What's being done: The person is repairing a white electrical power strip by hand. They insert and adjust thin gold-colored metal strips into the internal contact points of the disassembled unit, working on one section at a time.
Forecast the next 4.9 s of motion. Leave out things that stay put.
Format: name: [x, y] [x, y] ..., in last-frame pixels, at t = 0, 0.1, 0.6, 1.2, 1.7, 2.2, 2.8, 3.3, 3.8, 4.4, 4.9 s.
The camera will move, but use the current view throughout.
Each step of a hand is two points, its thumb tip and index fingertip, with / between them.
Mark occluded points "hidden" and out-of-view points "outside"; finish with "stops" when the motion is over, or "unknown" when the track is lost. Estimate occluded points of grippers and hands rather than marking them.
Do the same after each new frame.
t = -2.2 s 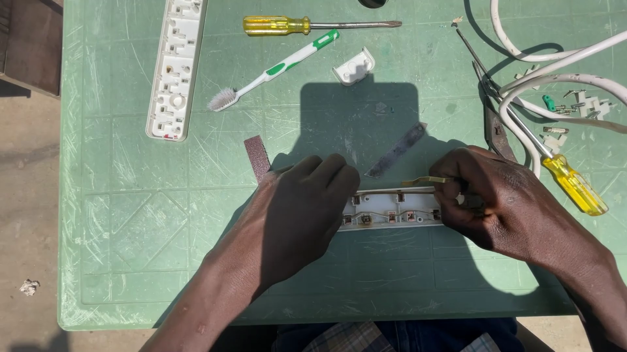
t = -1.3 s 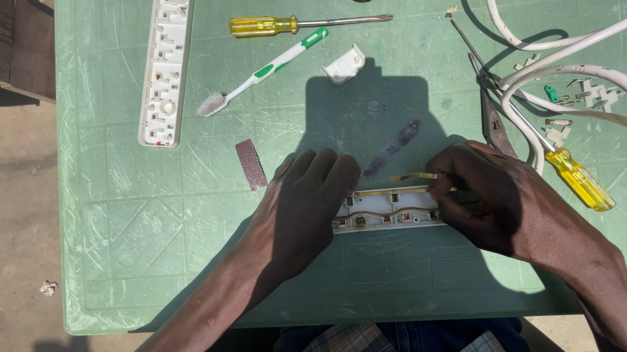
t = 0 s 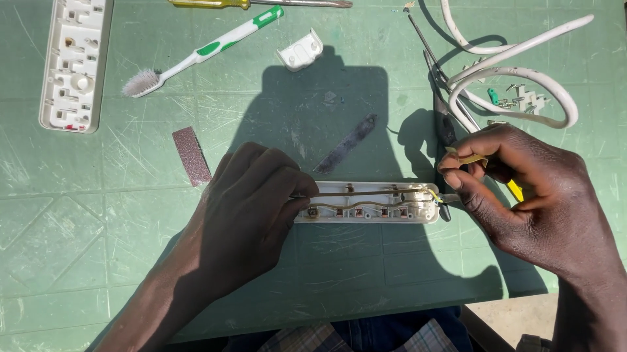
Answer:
white power strip base with copper contacts: [348, 202] [346, 203] [349, 199] [379, 209] [342, 207] [343, 202] [342, 204] [342, 206] stops
loose wavy gold metal strip: [468, 159] [458, 165] [422, 206] [384, 182] [335, 186] [336, 184] [331, 185] [332, 187] [332, 190] [330, 190] [336, 190]
wavy gold metal strip wired to cord: [353, 205] [352, 205] [356, 203] [367, 206] stops
straight gold metal strip wired to cord: [358, 193] [356, 194] [361, 196] [343, 204] stops
left hand: [302, 192]/[306, 198] [302, 192]/[305, 200] [283, 197]/[315, 199] [359, 219]/[343, 171] [265, 178]/[285, 180] [260, 206]/[281, 180] [275, 232]/[280, 197] [277, 219]/[279, 199] [254, 199]/[273, 201] [265, 196]/[278, 197] [272, 199]/[281, 196]
right hand: [448, 179]/[450, 160] [446, 188]/[439, 164] [435, 206]/[407, 187] [431, 209]/[396, 168] [375, 205]/[344, 173] [389, 222]/[351, 180] [383, 197]/[339, 182] [383, 213]/[348, 185] [372, 193]/[349, 177] [375, 193]/[345, 186] [389, 195]/[361, 187]

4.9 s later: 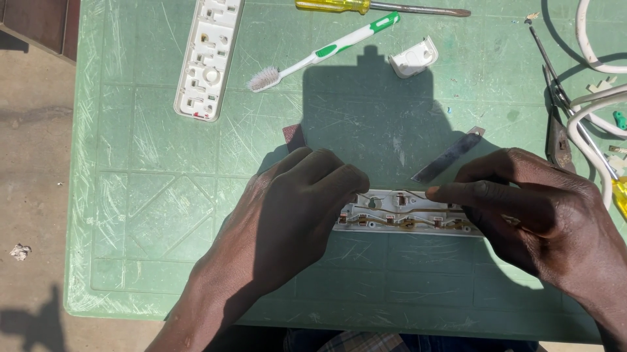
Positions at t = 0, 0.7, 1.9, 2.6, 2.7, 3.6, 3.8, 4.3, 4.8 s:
white power strip base with copper contacts: [411, 212] [408, 213] [433, 202] [417, 198] [424, 196] [421, 197] [423, 197] [420, 199] [417, 201]
loose wavy gold metal strip: [411, 194] [414, 203] [466, 225] [432, 229] [432, 230] [350, 219] [349, 220] stops
straight gold metal strip wired to cord: [419, 210] [419, 210] [455, 206] [458, 208] [458, 209] [454, 214] stops
white power cord: [596, 106] [596, 106] [614, 81] [611, 83] [612, 85] [619, 90] [625, 89] [622, 90] [619, 91]
left hand: [347, 195]/[356, 193] [354, 201]/[366, 194] [456, 253]/[461, 253] [450, 242]/[456, 229] [456, 236]/[455, 231] [442, 228]/[451, 227] [446, 225]/[450, 227] [444, 224]/[446, 235] [445, 222]/[444, 237]
right hand: [464, 206]/[435, 194] [473, 224]/[453, 196] [578, 252]/[563, 216] [567, 244]/[544, 214] [569, 244]/[545, 215] [536, 248]/[519, 233] [544, 235]/[518, 231] [534, 233]/[525, 233] [533, 249]/[511, 234]

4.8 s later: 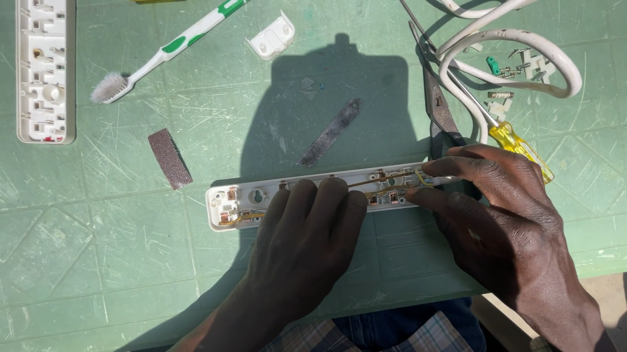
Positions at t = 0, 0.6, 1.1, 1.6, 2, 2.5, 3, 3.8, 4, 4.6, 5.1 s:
white power strip base with copper contacts: [318, 181] [316, 205] [284, 236] [282, 237] [265, 269] [315, 214] [334, 201] stops
loose wavy gold metal strip: [247, 217] [236, 200] [228, 186] [216, 200] [235, 271] [331, 230] [361, 212] [349, 212] [343, 214] [336, 221] [340, 213]
wavy gold metal strip wired to cord: [384, 191] [384, 191] [298, 231] [300, 215] [281, 177] [296, 155] stops
straight gold metal strip wired to cord: [358, 184] [358, 184] [312, 216] [313, 210] [289, 174] [304, 151] stops
white power cord: [487, 35] [493, 56] [445, 87] [442, 83] [451, 76] [419, 82] stops
left hand: [346, 197]/[347, 212] [346, 231]/[343, 233] [210, 208]/[211, 209] [213, 212]/[208, 214] [221, 250]/[223, 260] [301, 219]/[306, 230] [329, 207]/[339, 215] [318, 213]/[333, 214] [320, 233]/[331, 216] [307, 212]/[327, 214] [319, 214]/[322, 220]
right hand: [435, 206]/[412, 196] [460, 232]/[436, 210] [405, 245]/[380, 220] [399, 240]/[389, 206] [365, 200]/[366, 188] [461, 231]/[459, 200] [431, 231]/[403, 210] [429, 220]/[400, 200] [439, 224]/[415, 201] [434, 231]/[409, 211] [434, 223]/[411, 200]

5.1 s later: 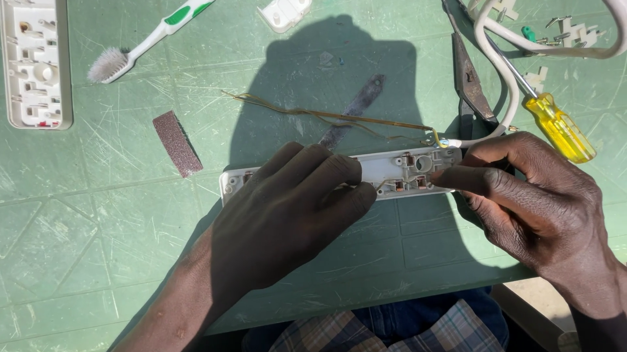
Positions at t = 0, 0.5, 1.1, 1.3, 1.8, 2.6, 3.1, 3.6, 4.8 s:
white power strip base with copper contacts: [367, 173] [369, 166] [368, 166] [368, 166] [366, 172] [314, 175] stops
loose wavy gold metal strip: [382, 184] [386, 172] [382, 168] [380, 169] [374, 170] [314, 171] stops
wavy gold metal strip wired to cord: [331, 122] [331, 122] [331, 122] [331, 122] [331, 122] [305, 116] [328, 109] [336, 113] [322, 129]
straight gold metal strip wired to cord: [341, 116] [341, 116] [341, 116] [341, 116] [341, 116] [415, 124] [368, 106] [364, 96] [486, 133]
white power cord: [485, 34] [485, 34] [485, 34] [485, 34] [485, 34] outside outside outside outside
left hand: [353, 187]/[359, 193] [350, 180]/[361, 184] [344, 174]/[354, 179] [334, 168]/[350, 182] [327, 171]/[344, 181] [421, 168]/[409, 165] [479, 139]/[477, 147] [470, 157]/[479, 128] [413, 147]/[454, 134]
right hand: [471, 197]/[446, 173] [465, 179]/[445, 160] [476, 190]/[463, 163] [472, 188]/[461, 161] [483, 179]/[478, 158] [502, 162]/[485, 131] [531, 157]/[508, 133] [534, 165]/[498, 142] [491, 169]/[486, 136]

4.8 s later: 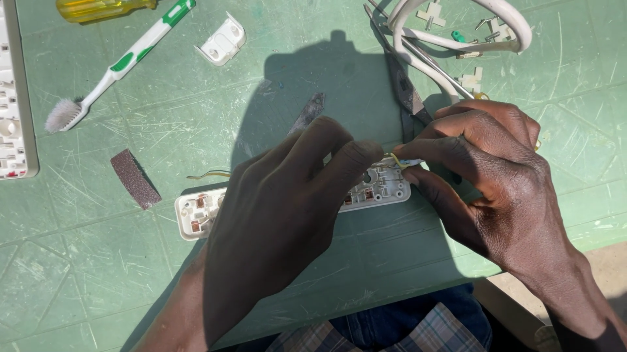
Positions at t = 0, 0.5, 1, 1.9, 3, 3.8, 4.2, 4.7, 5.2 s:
white power strip base with copper contacts: [358, 191] [358, 191] [358, 191] [268, 199] [318, 181] [293, 188] [288, 189] [275, 196] [270, 203]
loose wavy gold metal strip: [382, 180] [382, 180] [382, 180] [382, 180] [298, 192] [273, 196] [264, 204] [284, 88] [241, 127]
wavy gold metal strip wired to cord: [218, 173] [196, 187] [244, 207] [254, 180] [263, 150] [263, 150] [263, 150] [247, 153] [257, 157]
straight gold metal strip wired to cord: [384, 155] [362, 170] [322, 170] [273, 164] [306, 150] stops
white power cord: [404, 20] [405, 11] [382, 33] [334, 47] [330, 103] stops
left hand: [335, 170]/[367, 155] [350, 198]/[348, 163] [248, 184]/[237, 183] [249, 290]/[216, 172] [222, 244]/[217, 199] [237, 200]/[229, 205] [223, 199]/[224, 195] [184, 173]/[176, 158] [194, 173]/[186, 165]
right hand: [421, 180]/[408, 151] [406, 189]/[398, 160] [404, 202]/[404, 161] [342, 190]/[333, 172] [386, 198]/[375, 175] [385, 184]/[372, 170] [384, 181]/[387, 173] [350, 85]/[357, 78] [375, 194]/[358, 160]

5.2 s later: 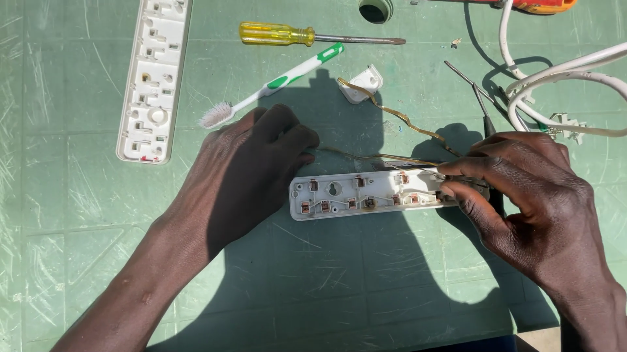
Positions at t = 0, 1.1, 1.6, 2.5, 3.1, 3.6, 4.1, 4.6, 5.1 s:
white power strip base with copper contacts: [382, 192] [391, 196] [391, 197] [393, 201] [394, 204] [391, 203] [392, 203] [393, 202] [384, 199]
wavy gold metal strip wired to cord: [358, 156] [389, 196] [390, 197] [389, 202] [391, 204] [389, 203] [389, 204] [392, 207] [374, 211]
left hand: [305, 159]/[303, 150] [304, 199]/[310, 211] [308, 202]/[312, 209] [309, 202]/[340, 213] [286, 208]/[335, 218] [292, 211]/[321, 214] [315, 211]/[350, 211] [348, 235]/[358, 209] [332, 214]/[359, 210]
right hand: [460, 200]/[449, 171] [455, 204]/[429, 186] [450, 207]/[430, 182] [445, 210]/[425, 186] [445, 209]/[426, 189] [446, 214]/[429, 189] [451, 217]/[424, 197] [451, 217]/[426, 198] [412, 229]/[383, 202]

